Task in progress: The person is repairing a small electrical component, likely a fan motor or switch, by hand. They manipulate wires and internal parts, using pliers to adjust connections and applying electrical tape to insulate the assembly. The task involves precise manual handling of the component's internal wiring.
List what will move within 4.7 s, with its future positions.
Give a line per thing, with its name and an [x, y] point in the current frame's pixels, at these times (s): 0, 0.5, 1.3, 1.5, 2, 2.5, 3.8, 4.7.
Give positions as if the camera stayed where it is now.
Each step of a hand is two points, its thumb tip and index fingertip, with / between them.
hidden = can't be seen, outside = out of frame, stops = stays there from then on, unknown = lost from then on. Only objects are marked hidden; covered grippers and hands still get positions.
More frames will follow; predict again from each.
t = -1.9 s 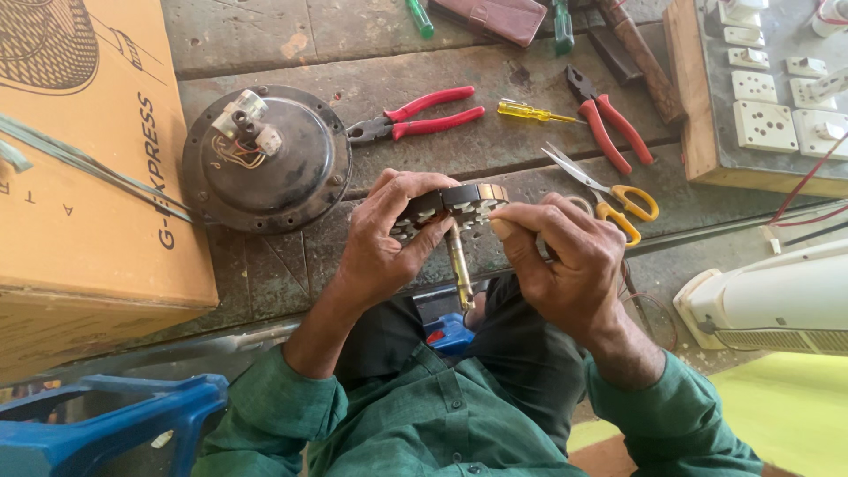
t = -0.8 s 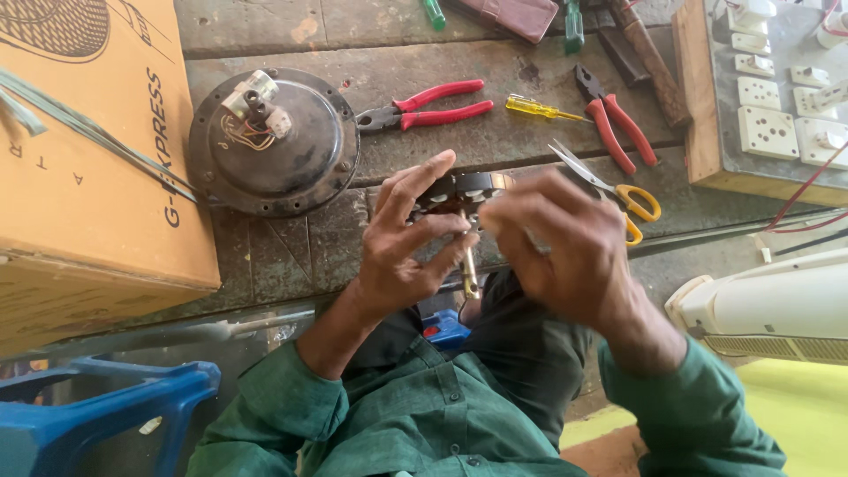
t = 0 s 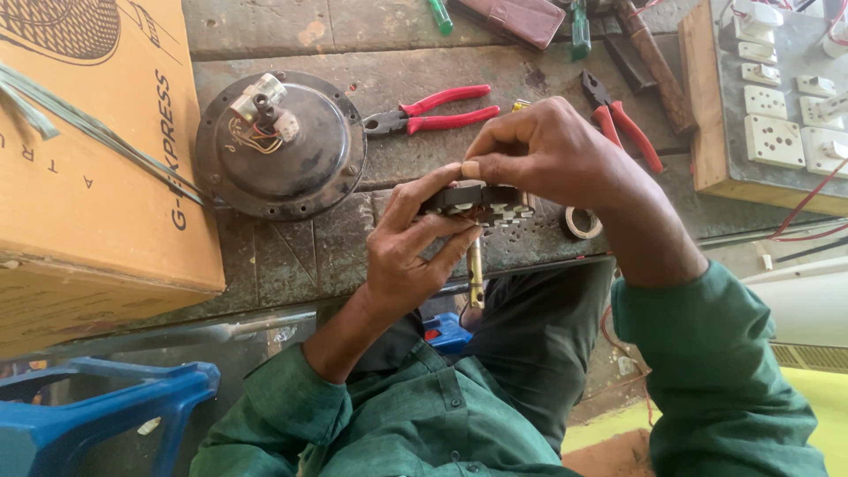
fan motor stator with shaft: [473, 203] [472, 206] [480, 205] [482, 207] [483, 213] [477, 206] [456, 206] [457, 181]
left hand: [478, 233]/[471, 221] [470, 227]/[451, 230] [469, 226]/[462, 164] [481, 228]/[485, 182] [474, 234]/[488, 191] [465, 220]/[479, 186] [446, 222]/[451, 185] [449, 208]/[451, 168]
right hand: [470, 168]/[469, 163] [472, 155]/[476, 156] [474, 168]/[474, 171] [473, 170]/[473, 172] [473, 169]/[474, 166] [473, 147]/[475, 147] [480, 141]/[490, 148] [510, 165]/[488, 160]

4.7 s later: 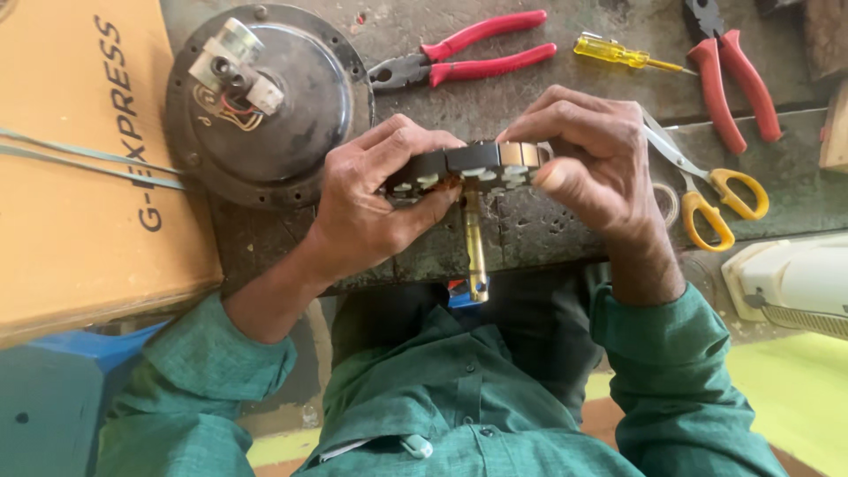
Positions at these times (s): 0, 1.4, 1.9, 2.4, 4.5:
fan motor stator with shaft: [465, 170] [464, 174] [470, 176] [474, 189] [484, 207]
left hand: [455, 194]/[459, 146] [456, 197]/[461, 152] [462, 198]/[467, 153] [459, 214]/[478, 164] [452, 217]/[468, 205]
right hand: [537, 177]/[513, 137] [485, 194]/[497, 152] [496, 201]/[506, 154] [559, 85]/[563, 73] [672, 181]/[685, 160]

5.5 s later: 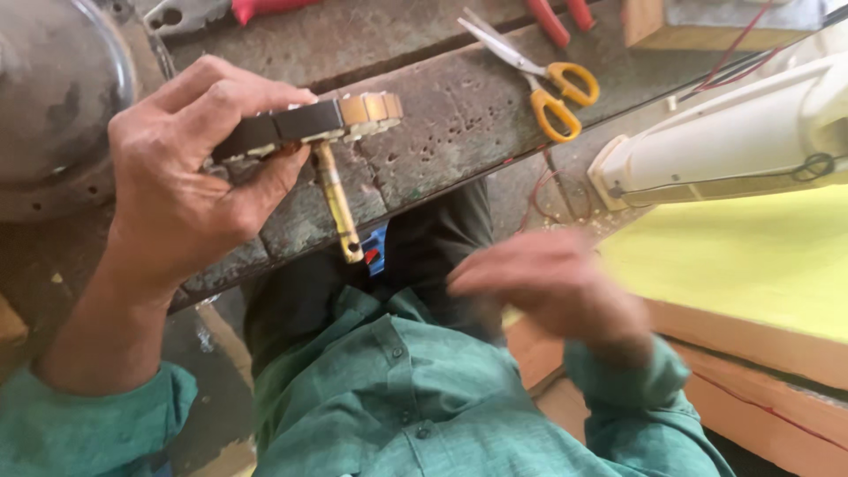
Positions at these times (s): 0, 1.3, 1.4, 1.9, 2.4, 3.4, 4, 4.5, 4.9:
fan motor stator with shaft: [311, 129] [322, 151] [319, 144] [316, 143] [312, 134] [284, 129] [306, 114] [307, 112] [286, 119]
left hand: [306, 140]/[296, 107] [316, 169]/[310, 119] [313, 163]/[304, 113] [308, 165]/[302, 112] [309, 164]/[303, 99] [287, 154]/[271, 96] [282, 160]/[334, 114] [303, 146]/[316, 127] [310, 152]/[289, 124]
right hand: [506, 286]/[471, 286] [391, 64]/[355, 91] [407, 66]/[367, 71] [398, 97]/[383, 74] outside [376, 220]/[373, 205] [408, 262]/[402, 249] [373, 70]/[369, 63] outside

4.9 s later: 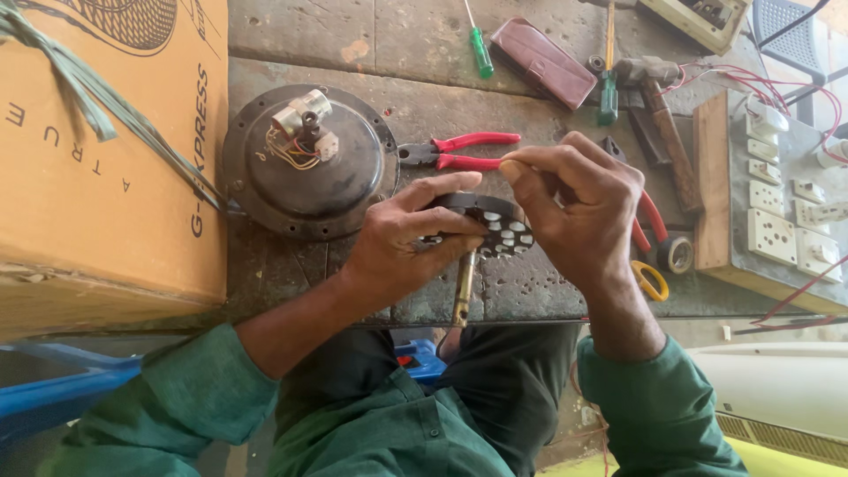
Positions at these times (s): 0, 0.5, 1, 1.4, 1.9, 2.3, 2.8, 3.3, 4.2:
left hand: [475, 248]/[478, 229] [476, 251]/[472, 234] [476, 249]/[455, 238] [467, 237]/[446, 228] [470, 241]/[483, 175] [468, 239]/[484, 186] [466, 241]/[485, 190] [465, 242]/[485, 181] [458, 233]/[494, 241]
right hand: [508, 163]/[513, 155] [492, 167]/[494, 162] [483, 170]/[487, 168] [483, 170]/[487, 168] [509, 149]/[516, 145] [535, 211]/[546, 208] [519, 232]/[531, 219] [517, 237]/[525, 226] [495, 329]/[498, 319]

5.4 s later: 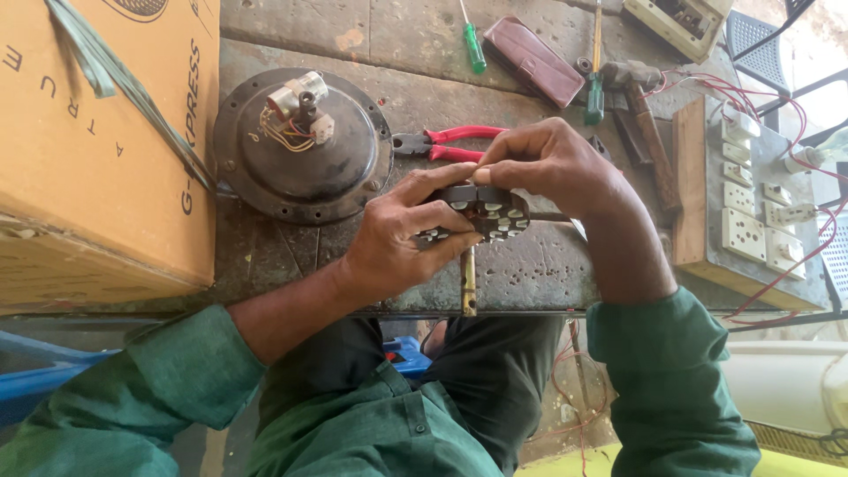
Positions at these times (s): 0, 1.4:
left hand: [476, 244]/[470, 226] [464, 221]/[477, 161]
right hand: [486, 176]/[477, 177] [541, 173]/[547, 171]

